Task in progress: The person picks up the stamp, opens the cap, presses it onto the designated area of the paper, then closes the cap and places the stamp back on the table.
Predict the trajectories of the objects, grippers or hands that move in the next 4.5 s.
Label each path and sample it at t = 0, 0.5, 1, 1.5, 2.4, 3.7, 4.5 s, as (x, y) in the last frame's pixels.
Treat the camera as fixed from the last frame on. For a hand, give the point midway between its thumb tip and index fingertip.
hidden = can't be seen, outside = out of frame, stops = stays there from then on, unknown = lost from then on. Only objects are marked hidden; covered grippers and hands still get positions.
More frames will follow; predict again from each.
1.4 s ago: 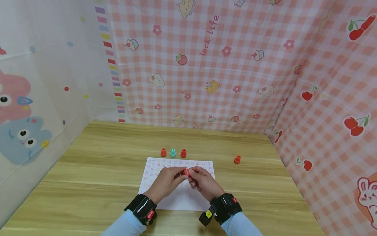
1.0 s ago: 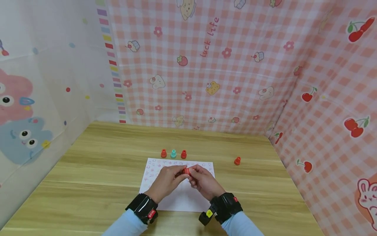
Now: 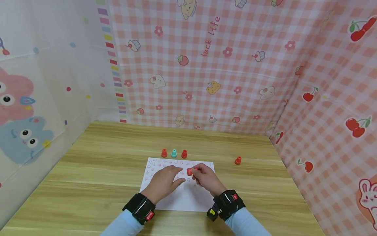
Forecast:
red stamp: (191, 172) (201, 171) (221, 169) (238, 164) (239, 168) hidden (240, 169)
left hand: (183, 172) (176, 179) (171, 181) stops
right hand: (190, 168) (198, 168) (217, 167) (235, 165) (237, 166) (215, 153) (191, 152)

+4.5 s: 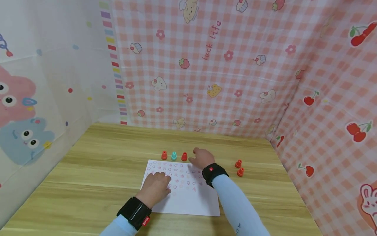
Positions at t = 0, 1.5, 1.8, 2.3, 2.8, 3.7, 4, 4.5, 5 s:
red stamp: (184, 157) hidden (198, 157) (204, 160) (208, 165) (207, 174) (204, 177) (196, 181) (190, 181)
left hand: (169, 185) (168, 187) (169, 187) (169, 188) (171, 186) (173, 185) (176, 184) (183, 180) (186, 179)
right hand: (191, 154) (192, 153) (197, 154) (202, 157) (206, 163) (205, 171) (202, 174) (195, 178) (189, 177)

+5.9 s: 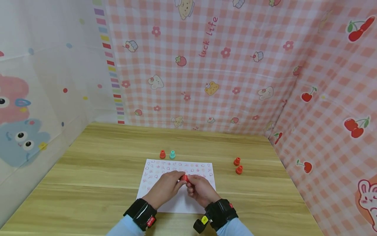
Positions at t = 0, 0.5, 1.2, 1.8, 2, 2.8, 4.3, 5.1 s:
red stamp: (186, 178) (189, 176) (201, 173) (204, 176) (203, 179) (199, 184) stops
right hand: (185, 174) (189, 172) (200, 169) (201, 173) (200, 177) (198, 183) stops

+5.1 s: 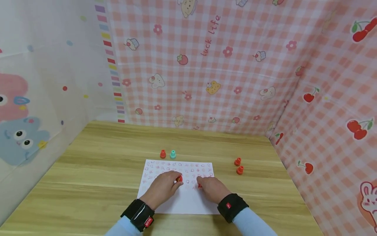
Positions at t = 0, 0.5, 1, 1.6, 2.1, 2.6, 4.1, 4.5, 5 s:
red stamp: (200, 186) (200, 186) (200, 186) (200, 183) (202, 173) (197, 173) (188, 174) stops
left hand: (182, 179) (182, 179) (181, 178) (180, 175) (180, 174) (182, 174) (188, 173) (187, 172) (185, 174)
right hand: (198, 184) (198, 184) (198, 185) (198, 182) (198, 171) (195, 170) (187, 171) (186, 169) (184, 171)

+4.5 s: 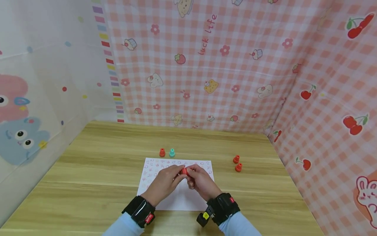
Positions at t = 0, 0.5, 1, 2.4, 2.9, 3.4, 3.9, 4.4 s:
red stamp: (186, 171) (184, 173) (193, 170) (246, 154) (250, 160) (254, 166) (258, 171) (255, 175)
left hand: (186, 169) (184, 172) (178, 174) (165, 183) stops
right hand: (185, 167) (183, 169) (190, 167) (243, 153) (254, 166) (253, 169) (255, 168) (254, 161)

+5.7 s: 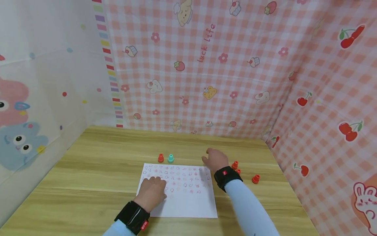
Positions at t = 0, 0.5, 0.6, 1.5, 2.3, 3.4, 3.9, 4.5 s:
teal stamp: (170, 159) (170, 159) (170, 159) (169, 160) (187, 157) (199, 166) (199, 172) (188, 180)
left hand: (164, 190) (165, 190) (165, 190) (162, 191) (164, 190) (169, 187) (173, 184) (180, 178)
right hand: (203, 153) (182, 156) (178, 156) (169, 155) (186, 154) (199, 162) (198, 168) (190, 176)

